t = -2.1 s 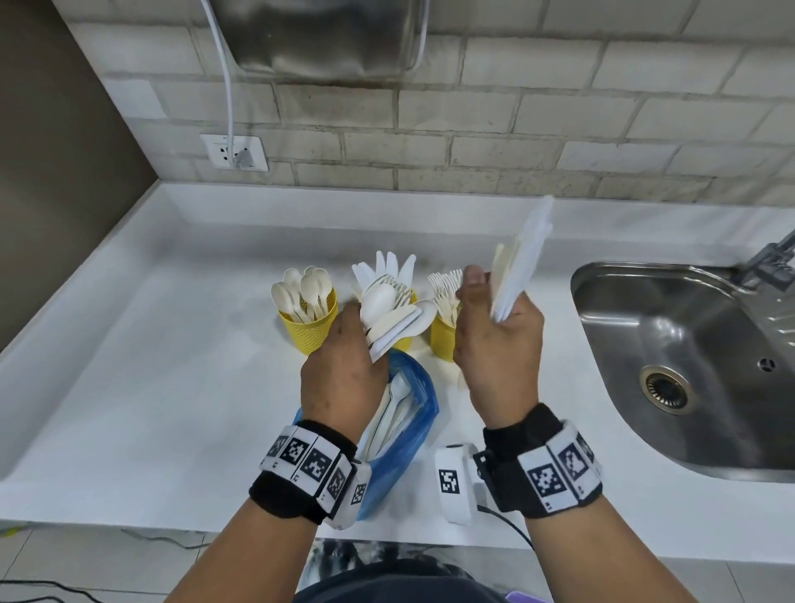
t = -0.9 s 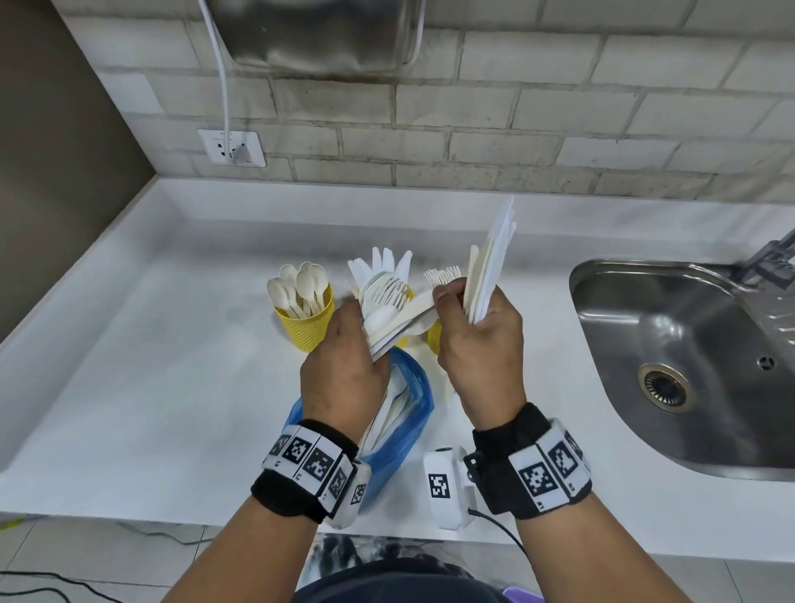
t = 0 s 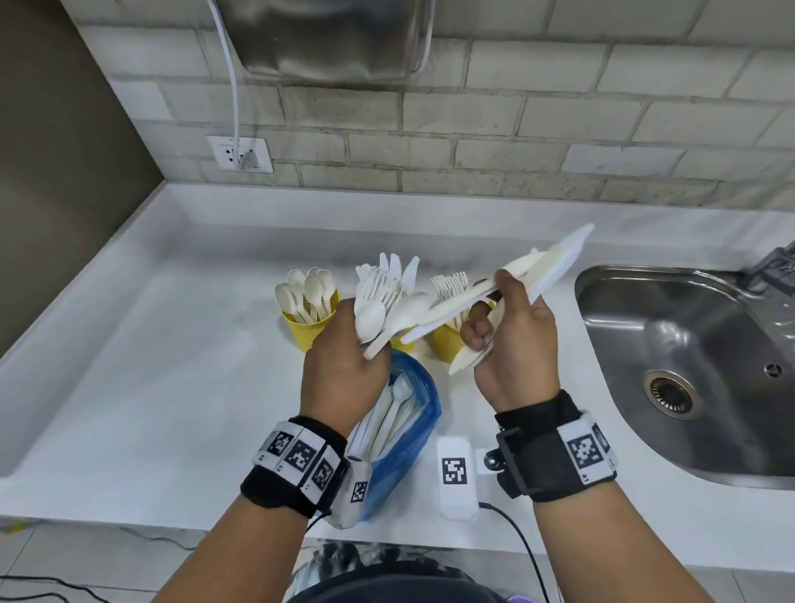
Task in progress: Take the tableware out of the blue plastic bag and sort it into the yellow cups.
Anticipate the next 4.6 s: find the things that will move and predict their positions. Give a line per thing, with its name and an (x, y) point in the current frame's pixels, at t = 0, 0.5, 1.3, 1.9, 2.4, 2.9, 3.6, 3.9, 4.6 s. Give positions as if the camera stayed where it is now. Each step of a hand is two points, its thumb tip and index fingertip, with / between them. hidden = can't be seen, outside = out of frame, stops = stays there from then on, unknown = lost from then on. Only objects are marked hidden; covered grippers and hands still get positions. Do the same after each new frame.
bunch of white plastic knives: (528, 283) (508, 316) (455, 223) (375, 235) (397, 215) (415, 210) (465, 181) (459, 186) (500, 223)
bunch of mixed white plastic cutlery: (383, 313) (377, 325) (382, 309) (355, 290) (355, 284) (373, 288) (378, 287) (377, 290) (355, 299)
left hand: (384, 334)/(375, 312) (412, 334)/(423, 298) (395, 330)/(399, 309) (364, 309)/(367, 272) (362, 306)/(362, 261) (371, 310)/(373, 267) (383, 312)/(382, 268) (382, 316)/(382, 271) (356, 324)/(361, 309)
right hand: (491, 278)/(494, 290) (509, 290)/(495, 293) (413, 268)/(413, 265) (376, 266)/(383, 282) (374, 248)/(374, 258) (380, 262)/(386, 264) (429, 222)/(430, 233) (425, 226)/(428, 232) (471, 206)/(460, 198)

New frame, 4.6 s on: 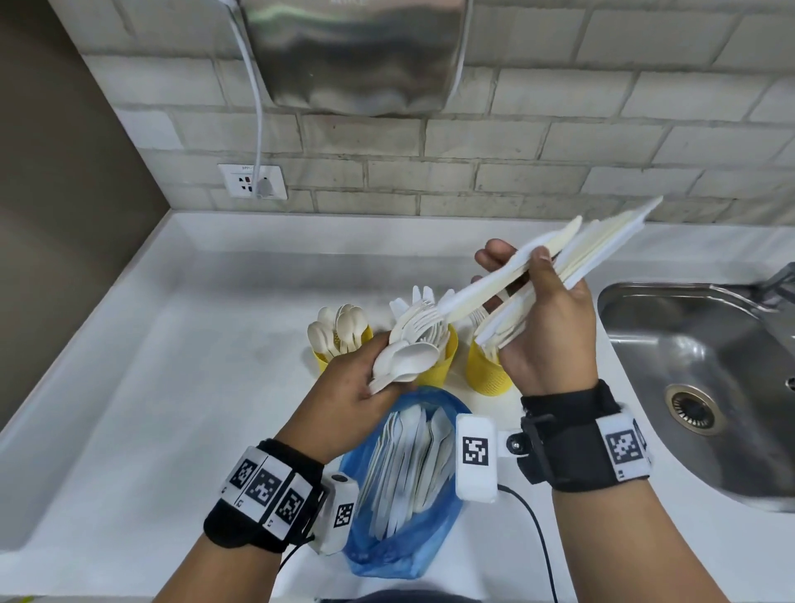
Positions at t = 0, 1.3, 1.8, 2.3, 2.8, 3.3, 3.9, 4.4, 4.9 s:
bunch of white plastic knives: (565, 267) (283, 272) (261, 269) (278, 275) (389, 262) (376, 280) (366, 301) (361, 337) (361, 337)
bunch of mixed white plastic cutlery: (410, 348) (325, 346) (319, 347) (314, 340) (316, 339) (323, 337) (334, 338) (339, 335) (341, 341)
left hand: (411, 375)/(419, 359) (347, 319)/(371, 319) (337, 321)/(364, 327) (337, 324)/(357, 322) (341, 325)/(358, 335) (353, 330)/(351, 344) (362, 335)/(364, 348) (366, 339)/(371, 351) (373, 353)/(377, 365)
right hand: (534, 250)/(518, 240) (331, 309)/(344, 316) (333, 298)/(341, 328) (380, 308)/(393, 339) (461, 282)/(473, 313) (424, 295)/(442, 325) (406, 307)/(426, 280) (401, 298)/(415, 268) (376, 316)/(357, 300)

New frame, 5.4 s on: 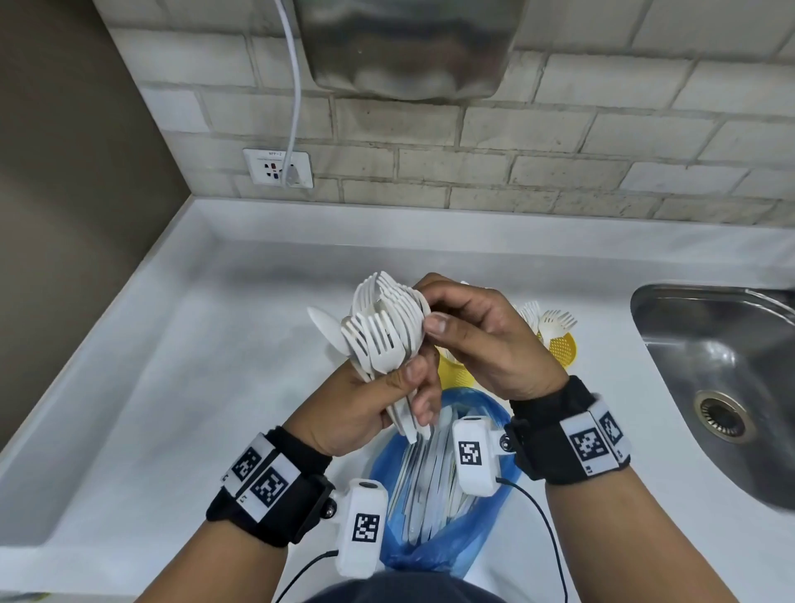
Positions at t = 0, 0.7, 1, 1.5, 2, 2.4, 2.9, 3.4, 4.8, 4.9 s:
bunch of mixed white plastic cutlery: (384, 338) (387, 336) (389, 339) (393, 331) (397, 326) (399, 327) (399, 328) (401, 329) (395, 335) (388, 332)
bunch of white plastic forks: hidden (433, 274) (502, 266) (452, 307) (461, 288) (467, 290) (468, 289) (488, 282) (520, 260) (527, 256)
left hand: (434, 356)/(433, 380) (420, 338)/(444, 336) (425, 341)/(438, 354) (421, 333)/(430, 350) (426, 334)/(438, 341) (427, 336)/(434, 342) (431, 335)/(435, 352) (430, 339)/(439, 352) (429, 338)/(447, 353) (420, 334)/(439, 353)
right hand: (423, 313)/(401, 307) (448, 276)/(446, 286) (536, 247)/(535, 250) (418, 303)/(416, 309) (443, 277)/(434, 320) (451, 290)/(436, 316) (431, 296)/(426, 315) (450, 279)/(454, 314) (473, 254)/(456, 273) (479, 250)/(462, 271)

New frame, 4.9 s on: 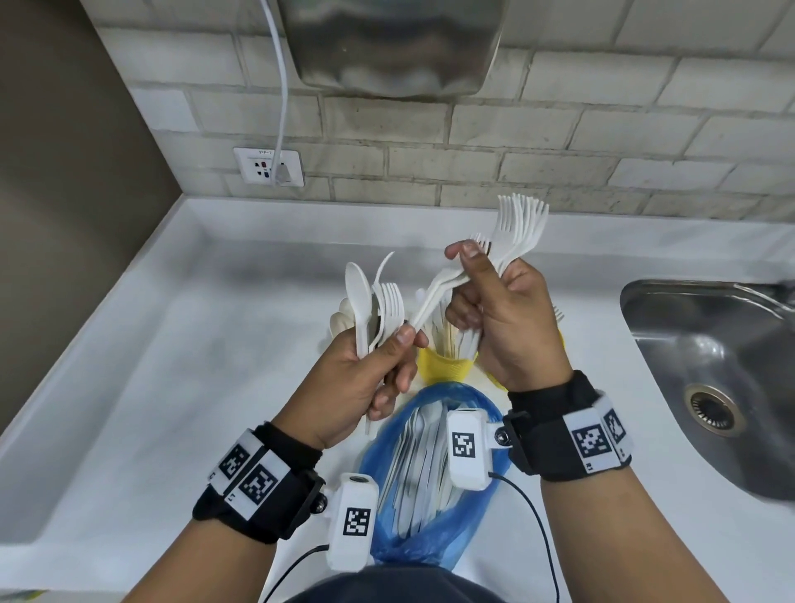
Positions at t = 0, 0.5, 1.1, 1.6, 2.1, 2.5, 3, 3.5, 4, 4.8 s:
bunch of mixed white plastic cutlery: (373, 326) (384, 323) (389, 327) (391, 326) (383, 322) (384, 323) (373, 320) (373, 318) (389, 320) (399, 322)
bunch of white plastic forks: (508, 249) (495, 273) (490, 248) (488, 254) (495, 271) (457, 281) (481, 277) (532, 267) (501, 257) (473, 282)
left hand: (404, 327)/(424, 346) (413, 331)/(435, 348) (420, 342)/(435, 368) (421, 336)/(426, 375) (418, 326)/(394, 362) (422, 335)/(423, 351) (406, 321)/(422, 345) (401, 317)/(432, 341) (419, 328)/(431, 353) (419, 324)/(444, 335)
right hand: (461, 243)/(445, 265) (475, 248)/(473, 271) (430, 264)/(439, 276) (442, 254)/(432, 289) (443, 272)/(436, 288) (412, 307)/(414, 325) (429, 283)/(426, 301) (520, 237)/(508, 263) (446, 260)/(450, 282) (440, 296)/(442, 317)

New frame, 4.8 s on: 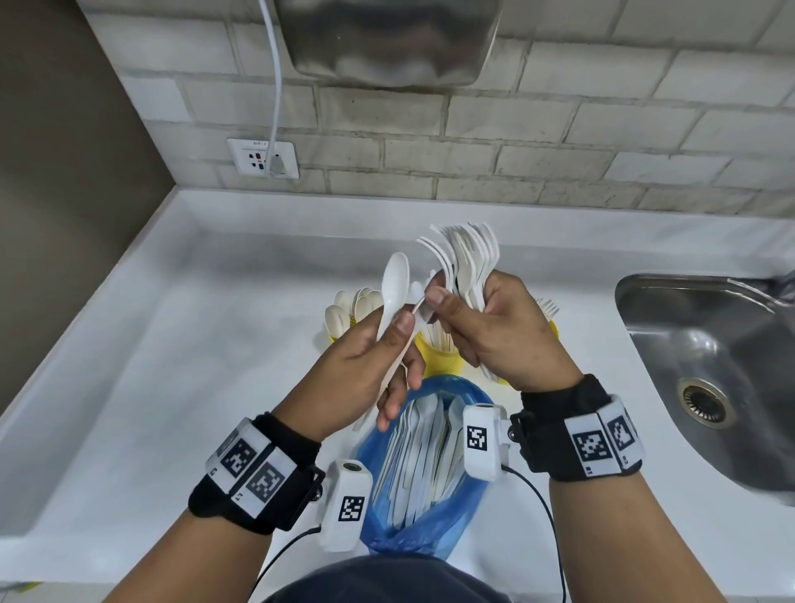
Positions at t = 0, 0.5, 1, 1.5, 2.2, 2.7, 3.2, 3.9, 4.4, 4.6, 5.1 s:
bunch of mixed white plastic cutlery: (393, 313) (403, 345) (394, 349) (358, 303) (374, 310) (367, 316) stops
bunch of white plastic forks: (467, 274) (463, 273) (438, 285) (462, 279) (466, 297) (491, 296) (516, 292) (536, 308) (549, 307) (539, 310) (558, 336)
left hand: (413, 315)/(438, 326) (400, 311)/(434, 349) (410, 335)/(416, 319) (364, 300)/(357, 256) (375, 302)/(374, 271) (389, 342)/(366, 274) (393, 311)/(365, 271) (374, 366)/(383, 340) (502, 372)/(495, 338) (519, 399)/(516, 367) (538, 381)/(526, 337)
right hand: (434, 287)/(436, 309) (430, 287)/(433, 307) (412, 299)/(414, 305) (433, 287)/(435, 280) (436, 304)/(437, 297) (456, 306)/(452, 302) (476, 286)/(467, 314) (491, 301)/(487, 313) (514, 296)/(474, 312) (510, 304)/(474, 304) (523, 342)/(528, 334)

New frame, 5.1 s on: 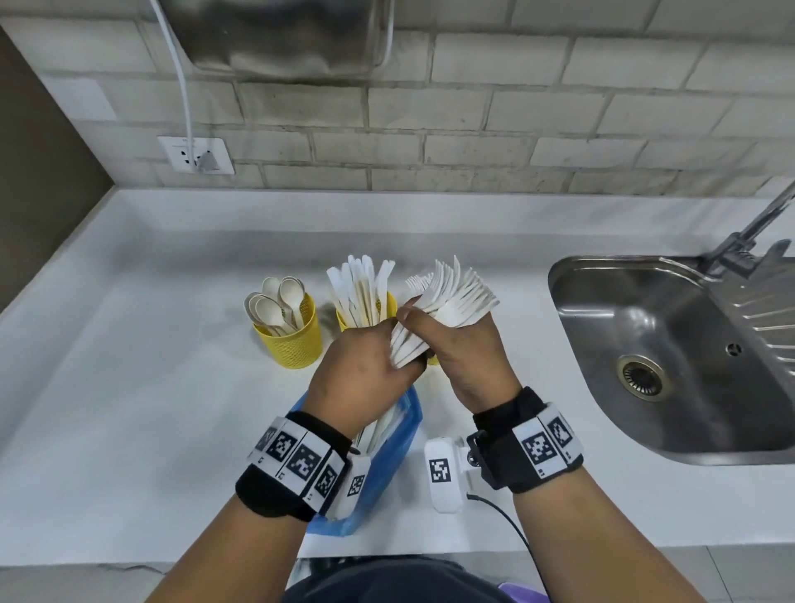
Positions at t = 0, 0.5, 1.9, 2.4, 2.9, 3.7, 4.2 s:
bunch of white plastic forks: (441, 308) (514, 267) (441, 302) stops
blue plastic bag of cutlery: (376, 450) (376, 450) (376, 450) (376, 450) (376, 450) (352, 440) (365, 441)
left hand: (422, 351)/(418, 312) (385, 334)/(382, 305) (374, 334)/(379, 326) (369, 334)/(373, 326) (372, 340)/(377, 329) (331, 450)/(319, 417) (331, 437)/(304, 445)
right hand: (405, 315)/(408, 307) (486, 255)/(490, 261) (425, 305)/(447, 250) (422, 329)/(462, 261) (429, 338)/(471, 269) (347, 453)/(356, 467) (387, 447)/(405, 472)

